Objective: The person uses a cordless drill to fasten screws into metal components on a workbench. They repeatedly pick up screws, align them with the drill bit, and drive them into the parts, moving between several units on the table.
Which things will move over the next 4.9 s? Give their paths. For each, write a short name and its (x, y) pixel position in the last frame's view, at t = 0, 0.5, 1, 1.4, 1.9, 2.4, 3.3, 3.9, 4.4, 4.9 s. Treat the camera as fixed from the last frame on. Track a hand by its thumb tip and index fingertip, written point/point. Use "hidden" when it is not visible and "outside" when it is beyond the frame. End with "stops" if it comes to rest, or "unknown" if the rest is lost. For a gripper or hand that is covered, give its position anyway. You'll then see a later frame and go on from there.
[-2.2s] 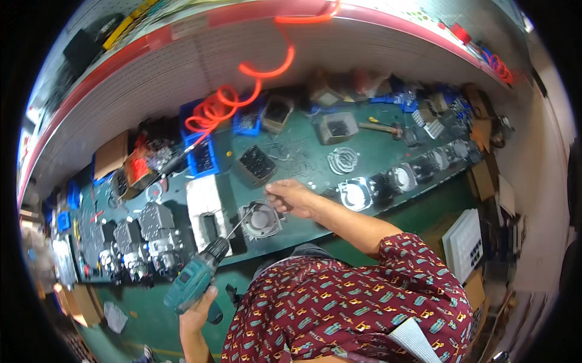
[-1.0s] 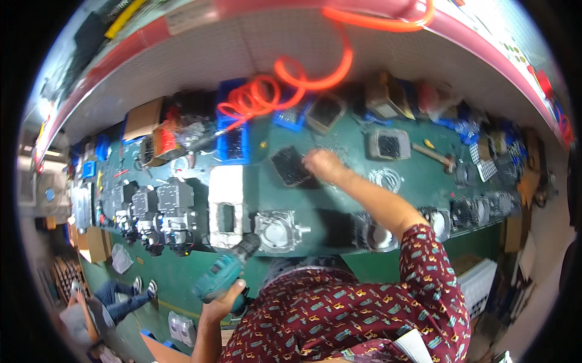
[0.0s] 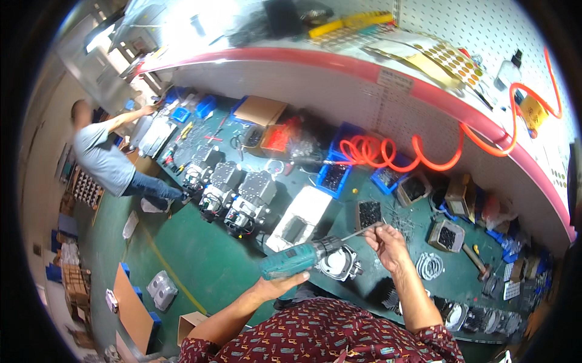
teal cordless drill: (294, 260) (290, 258) (261, 264) (204, 260) (192, 250) (207, 240) (249, 238) (218, 233) (220, 226) (232, 208)
left hand: (307, 276)/(308, 264) (304, 274)/(305, 263) (273, 278)/(274, 265) (211, 272)/(214, 264) (199, 264)/(202, 256) (216, 254)/(219, 246) (259, 254)/(262, 244) (229, 245)/(231, 237) (231, 236)/(233, 229) (241, 223)/(245, 215)
right hand: (379, 228)/(377, 228) (379, 219)/(376, 219) (347, 221)/(344, 221) (265, 223)/(261, 222) (252, 231)/(248, 227) (282, 232)/(279, 228) (341, 227)/(337, 223) (331, 181)/(331, 180) (333, 174)/(333, 177) (333, 193)/(334, 191)

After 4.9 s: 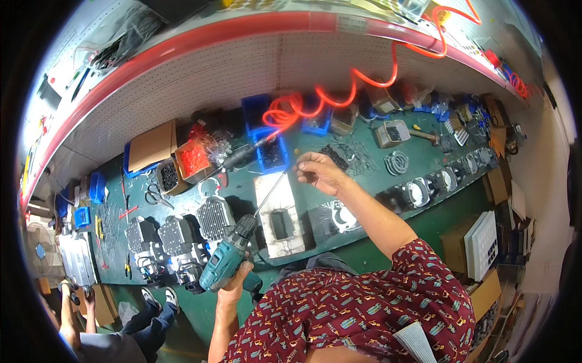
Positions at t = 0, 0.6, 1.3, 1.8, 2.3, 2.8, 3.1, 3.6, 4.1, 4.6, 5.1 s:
teal cordless drill: (226, 260) (243, 254) (255, 255) (252, 257) (251, 257) (252, 255) (250, 255) (252, 256) (255, 257) stops
small black screw: (295, 164) (330, 176) (351, 176) (348, 177) (348, 177) (350, 176) (350, 176) (350, 177) (353, 180) (356, 183) (358, 186)
left hand: (248, 265)/(242, 254) (265, 263)/(259, 249) (278, 263)/(271, 250) (278, 265)/(269, 254) (276, 264)/(268, 252) (279, 266)/(270, 250) (276, 266)/(268, 253) (276, 265)/(269, 250) (279, 267)/(274, 256) stops
right hand: (302, 165)/(300, 163) (338, 170)/(333, 168) (360, 171)/(354, 170) (356, 172)/(352, 169) (358, 171)/(350, 168) (360, 169)/(355, 167) (359, 171)/(354, 168) (358, 173)/(355, 170) (360, 176)/(357, 172) (363, 181)/(360, 178) (366, 183)/(360, 180)

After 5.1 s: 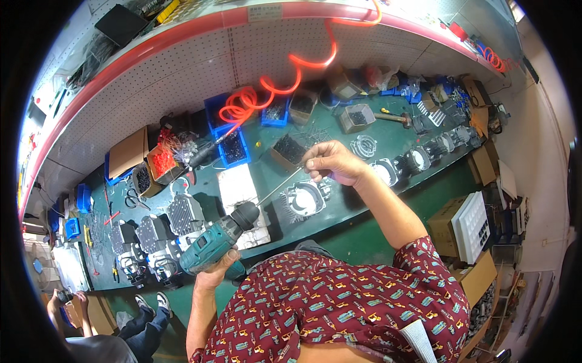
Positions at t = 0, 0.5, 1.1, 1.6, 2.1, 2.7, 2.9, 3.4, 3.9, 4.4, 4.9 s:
small black screw: (303, 167) (304, 166) (303, 162) (302, 159) (304, 161) (307, 169) (309, 170) (309, 173) (306, 171) (294, 169) (263, 166)
left hand: (235, 254)/(231, 244) (237, 253)/(231, 241) (237, 250)/(232, 234) (235, 251)/(230, 236) (237, 252)/(230, 236) (237, 257)/(230, 242) (237, 258)/(230, 244) (238, 259)/(234, 249) (237, 257)/(233, 246) (232, 254)/(230, 245) (221, 256)/(223, 248)
right hand: (310, 163)/(306, 162) (311, 164)/(306, 161) (307, 163)/(298, 158) (315, 153)/(305, 149) (313, 158)/(306, 152) (313, 170)/(310, 164) (314, 172)/(309, 166) (315, 173)/(311, 169) (311, 171)/(310, 169) (298, 168)/(296, 168) (267, 162)/(264, 163)

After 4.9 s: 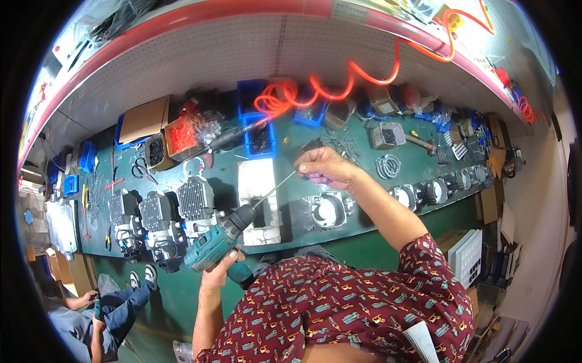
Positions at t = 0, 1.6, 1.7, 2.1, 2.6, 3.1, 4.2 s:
teal cordless drill: (215, 245) (202, 262) (202, 263) (204, 266) (198, 255) (205, 236) (226, 238)
small black screw: (296, 171) (251, 181) (251, 181) (252, 186) (252, 173) (291, 168) (336, 198)
left hand: (234, 254)/(235, 245) (218, 268)/(222, 262) (217, 268)/(222, 262) (219, 271)/(224, 265) (214, 262)/(218, 255) (221, 248)/(225, 240) (242, 255)/(245, 244)
right hand: (302, 168)/(298, 167) (264, 140)/(265, 143) (264, 140)/(264, 143) (259, 144)/(258, 145) (262, 150)/(264, 150) (300, 164)/(299, 160) (342, 198)/(341, 195)

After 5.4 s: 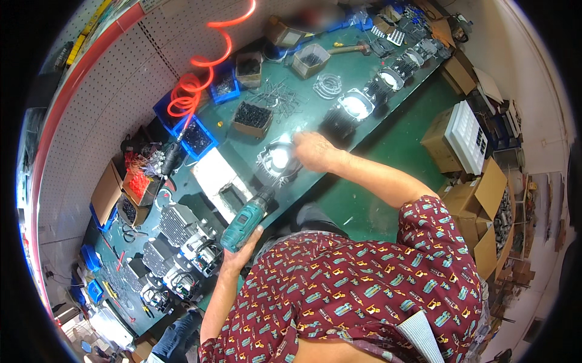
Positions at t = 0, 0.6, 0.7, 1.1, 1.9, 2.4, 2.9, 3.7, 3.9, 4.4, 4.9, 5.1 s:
teal cordless drill: (244, 224) (241, 213) (241, 209) (278, 145) (289, 129) (288, 127) (289, 130) (278, 142) (256, 151) (230, 196) (235, 221) (239, 225)
left hand: (260, 230)/(256, 219) (259, 224)/(253, 217) (259, 222)/(248, 213) (281, 172)/(276, 152) (285, 159)/(278, 140) (277, 160)/(277, 141) (278, 161)/(276, 143) (273, 170)/(272, 151) (265, 177)/(261, 149) (253, 211)/(240, 197) (259, 223)/(254, 220) (263, 226)/(258, 223)
right hand: (303, 156)/(298, 155) (291, 135)/(288, 133) (290, 136)/(287, 134) (286, 136)/(286, 135) (285, 136)/(281, 136) (278, 141)/(277, 139) (277, 143)/(276, 138) (276, 144)/(275, 139) (277, 143)/(276, 138) (277, 143)/(277, 137) (305, 124)/(295, 117) (307, 122)/(299, 119)

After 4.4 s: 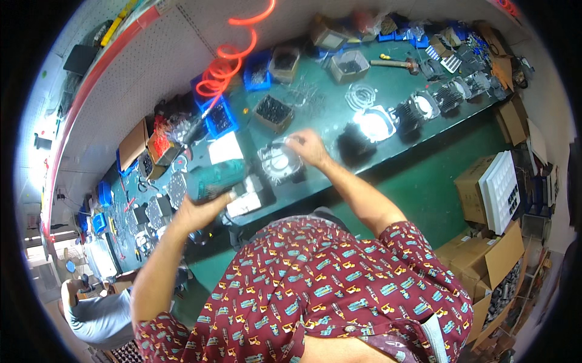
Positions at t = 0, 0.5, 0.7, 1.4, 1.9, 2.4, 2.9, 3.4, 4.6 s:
teal cordless drill: (218, 179) (219, 201) (221, 206) (223, 214) (215, 205) (235, 197) (264, 225) (259, 208) (314, 187)
left hand: (232, 198)/(228, 182) (238, 210)/(237, 207) (241, 215)/(240, 210) (244, 219)/(239, 211) (231, 211)/(229, 202) (257, 197)/(252, 189) (284, 216)/(278, 213) (278, 208)/(272, 203) (335, 189)/(325, 180)
right hand: (289, 142)/(293, 137) (323, 131)/(317, 121) (324, 129)/(319, 125) (298, 122)/(296, 123) (290, 118)/(288, 116) (319, 104)/(320, 107) (241, 114)/(232, 104) (338, 78)/(338, 77) (368, 82)/(364, 81)

